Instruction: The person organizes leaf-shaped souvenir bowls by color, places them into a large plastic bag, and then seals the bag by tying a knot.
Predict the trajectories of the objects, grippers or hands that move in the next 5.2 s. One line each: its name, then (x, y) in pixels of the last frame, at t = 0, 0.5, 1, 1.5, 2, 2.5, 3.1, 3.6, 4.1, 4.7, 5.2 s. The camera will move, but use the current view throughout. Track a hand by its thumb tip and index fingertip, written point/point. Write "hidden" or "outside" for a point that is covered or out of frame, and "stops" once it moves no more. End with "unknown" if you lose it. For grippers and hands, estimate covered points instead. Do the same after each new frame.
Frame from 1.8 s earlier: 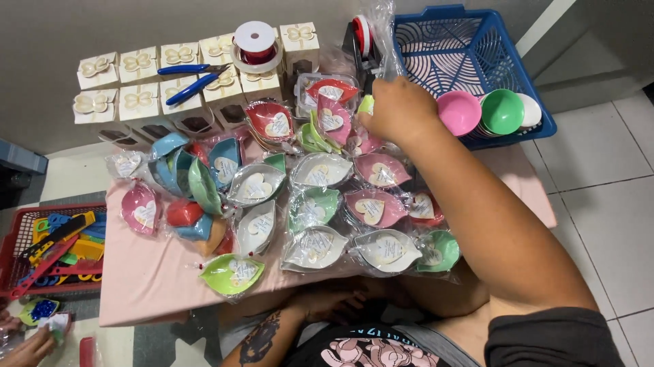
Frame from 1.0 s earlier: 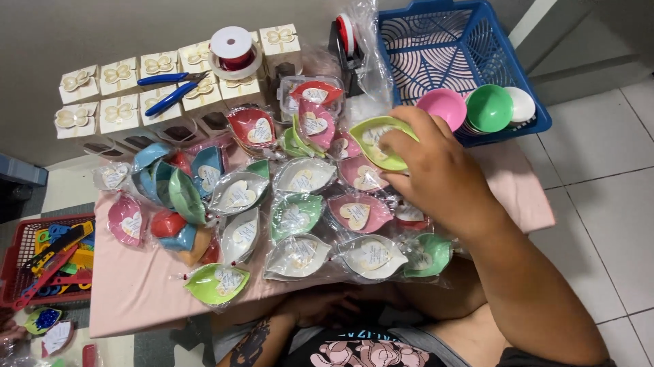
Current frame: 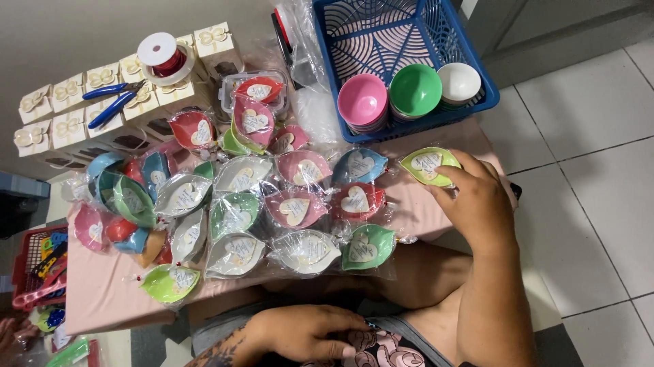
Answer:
lime green leaf bowl: (429, 166) (383, 174) (360, 168) stops
orange leaf bowl: (424, 169) (430, 169) (435, 170) (435, 170) (427, 168) (433, 169) (364, 209) (351, 210) (330, 210) stops
stack of white and green leaf bowls: (183, 195) (183, 195) (183, 195) (183, 195) (183, 195) (183, 195) (183, 195) (183, 195) (183, 195) (186, 190) (202, 191)
left hand: (347, 352)/(364, 330) (334, 194)/(344, 150) (346, 206)/(344, 161) (342, 209)/(346, 164) (343, 209)/(347, 168) (343, 205)/(352, 168) (345, 202)/(353, 168) (340, 207)/(351, 176) (199, 276)/(199, 257) (175, 197)/(151, 175) (182, 195)/(177, 183)
right hand: (434, 188)/(440, 170) (391, 197)/(394, 154) (367, 190)/(361, 150) (370, 190)/(363, 150) (423, 181)/(442, 146) (437, 191)/(445, 183) (381, 228)/(380, 214) (372, 229)/(369, 200) (388, 227)/(385, 209) (374, 236)/(368, 220) (382, 235)/(377, 221)

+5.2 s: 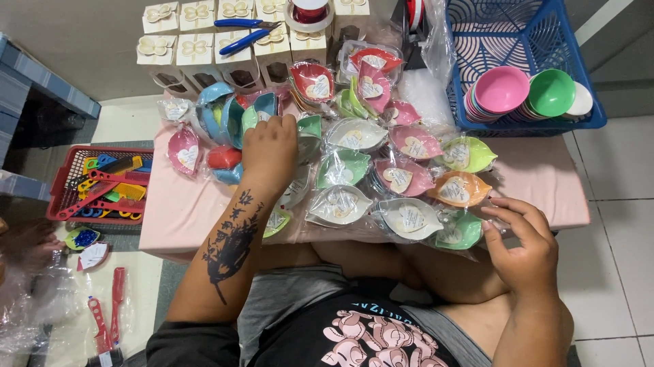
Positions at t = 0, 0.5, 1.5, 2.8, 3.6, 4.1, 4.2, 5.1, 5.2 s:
stack of white and green leaf bowls: (301, 146) (308, 118) (379, 196) (423, 84) stops
left hand: (286, 144)/(286, 131) (305, 124)/(304, 109) (385, 204)/(375, 187) (284, 199)/(288, 202) (293, 204)/(294, 196) (276, 199)/(282, 191) (280, 196)/(289, 191) (250, 122)/(238, 99) (250, 124)/(240, 101)
right hand: (487, 227)/(487, 212) (490, 228)/(492, 213) (379, 221)/(387, 153) (348, 151)/(341, 119) (331, 189)/(323, 172) (324, 194)/(316, 176) (319, 194)/(310, 178) (356, 146)/(347, 129) (350, 121)/(343, 104)

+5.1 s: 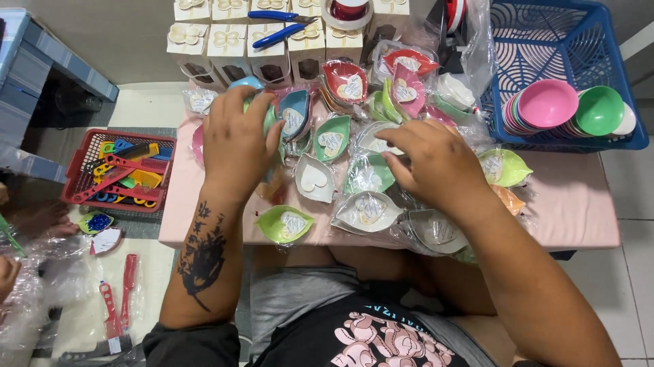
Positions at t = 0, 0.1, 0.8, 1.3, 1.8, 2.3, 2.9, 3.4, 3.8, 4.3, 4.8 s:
red leaf bowl: (346, 82) (346, 82) (340, 83) (333, 97) (328, 103) (338, 68) (641, 195) (573, 183) (593, 182) (604, 201) (528, 264)
mint green leaf bowl: hidden hidden hidden hidden hidden (343, 48) (618, 180) hidden hidden hidden (600, 198)
left hand: (279, 122)/(269, 98) (279, 125)/(271, 101) (313, 185)/(312, 171) (314, 190)/(315, 174) (321, 195)/(320, 177) (323, 192)/(321, 174) (306, 223)/(289, 198) (346, 233)/(336, 202) (485, 335)/(511, 335) (467, 297)/(465, 282) (449, 269)/(443, 266)
right hand: (389, 156)/(381, 138) (384, 129)/(378, 112) (345, 94)/(365, 84) (334, 103)/(353, 95) (332, 101)/(343, 99) (348, 77)/(357, 37) (630, 199)/(652, 163) (577, 196)/(614, 174) (588, 212)/(599, 200) (619, 236)/(631, 228) (560, 293)/(553, 291)

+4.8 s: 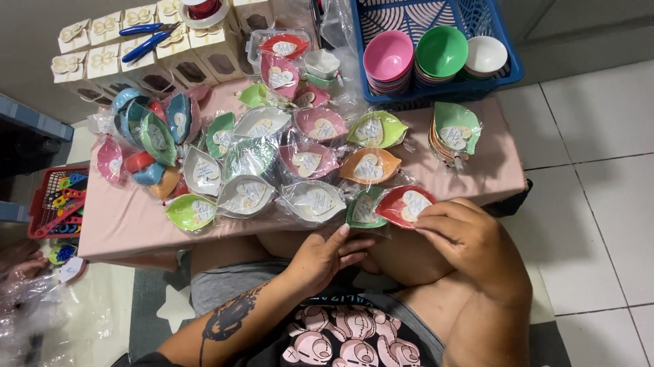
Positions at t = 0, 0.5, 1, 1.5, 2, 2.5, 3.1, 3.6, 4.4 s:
red leaf bowl: (406, 206) (372, 212) (380, 206) stops
mint green leaf bowl: (456, 127) (456, 127) (456, 127) (456, 124) (445, 122) (400, 126) (393, 124) (387, 126) (392, 121)
left hand: (345, 226)/(355, 227) (345, 228)/(352, 227) (345, 231)/(363, 246) (359, 241)/(378, 203) (358, 164)/(355, 116) (351, 160)/(358, 128) (367, 127)/(384, 126) (376, 114)/(379, 120) (380, 138)/(391, 117)
right hand: (425, 227)/(417, 226) (390, 226)/(382, 225) (436, 193)/(436, 182) (457, 154)/(470, 137) (452, 150)/(464, 136) (414, 151)/(418, 132) (413, 144)/(408, 128) (396, 143)/(397, 132) (458, 144)/(464, 128)

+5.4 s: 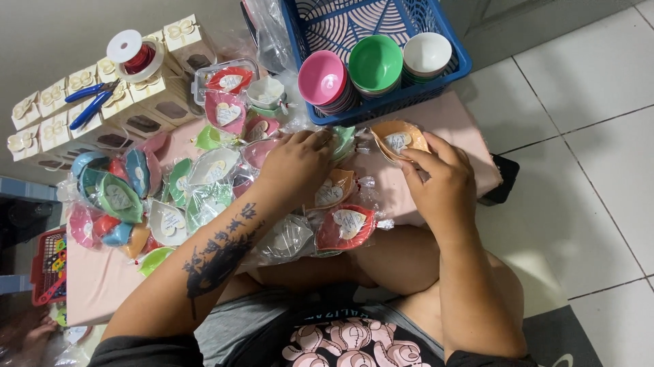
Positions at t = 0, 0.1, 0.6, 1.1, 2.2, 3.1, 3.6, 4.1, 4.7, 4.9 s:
orange leaf bowl: (400, 140) (402, 139) (396, 156) (365, 176) (330, 188) stops
orange leaf bowl: hidden hidden hidden (389, 143) (391, 149) (403, 138) (361, 224) (344, 233) (343, 232) (337, 231)
left hand: (331, 162)/(333, 140) (334, 163)/(334, 144) (317, 183)/(325, 183) (328, 180)/(325, 178) (337, 235)/(358, 205) (336, 229)/(344, 223) (330, 242)/(337, 230) (347, 254)/(345, 193) (358, 258)/(340, 195) (340, 231)/(331, 174)
right hand: (403, 164)/(404, 152) (404, 161)/(406, 148) (406, 179)/(407, 170) (379, 201)/(373, 185) (403, 180)/(405, 153) (413, 162)/(421, 156) (383, 242)/(379, 227) (368, 240)/(358, 212) (359, 242)/(357, 217) (397, 174)/(399, 150)

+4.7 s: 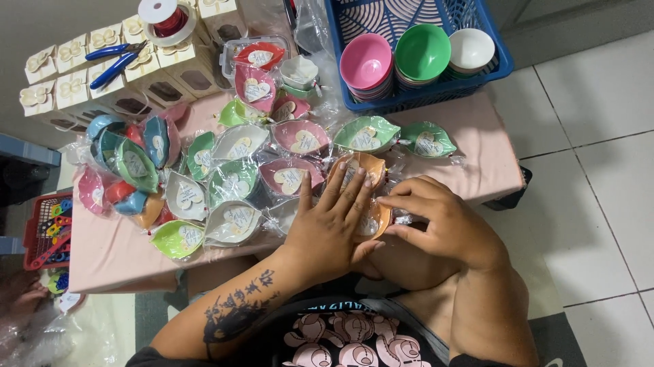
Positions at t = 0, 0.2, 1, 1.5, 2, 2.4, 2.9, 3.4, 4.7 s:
green leaf bowl: (427, 140) (427, 140) (438, 131) (402, 132) (380, 125) (354, 131) (355, 131) (363, 132) (363, 132)
left hand: (383, 246)/(369, 182) (368, 217)/(363, 159) (386, 162)/(398, 146) (345, 138)/(365, 136) (360, 127)/(368, 127) (318, 132)/(334, 121) (324, 161)/(344, 133) (352, 182)/(365, 140) (355, 189)/(366, 141)
right hand: (385, 231)/(386, 206) (429, 166)/(436, 142) (446, 157)/(452, 148) (421, 157)/(419, 146) (390, 154)/(382, 144) (384, 150)/(377, 144) (378, 147)/(373, 144) (369, 153)/(370, 120) (374, 172)/(404, 122)

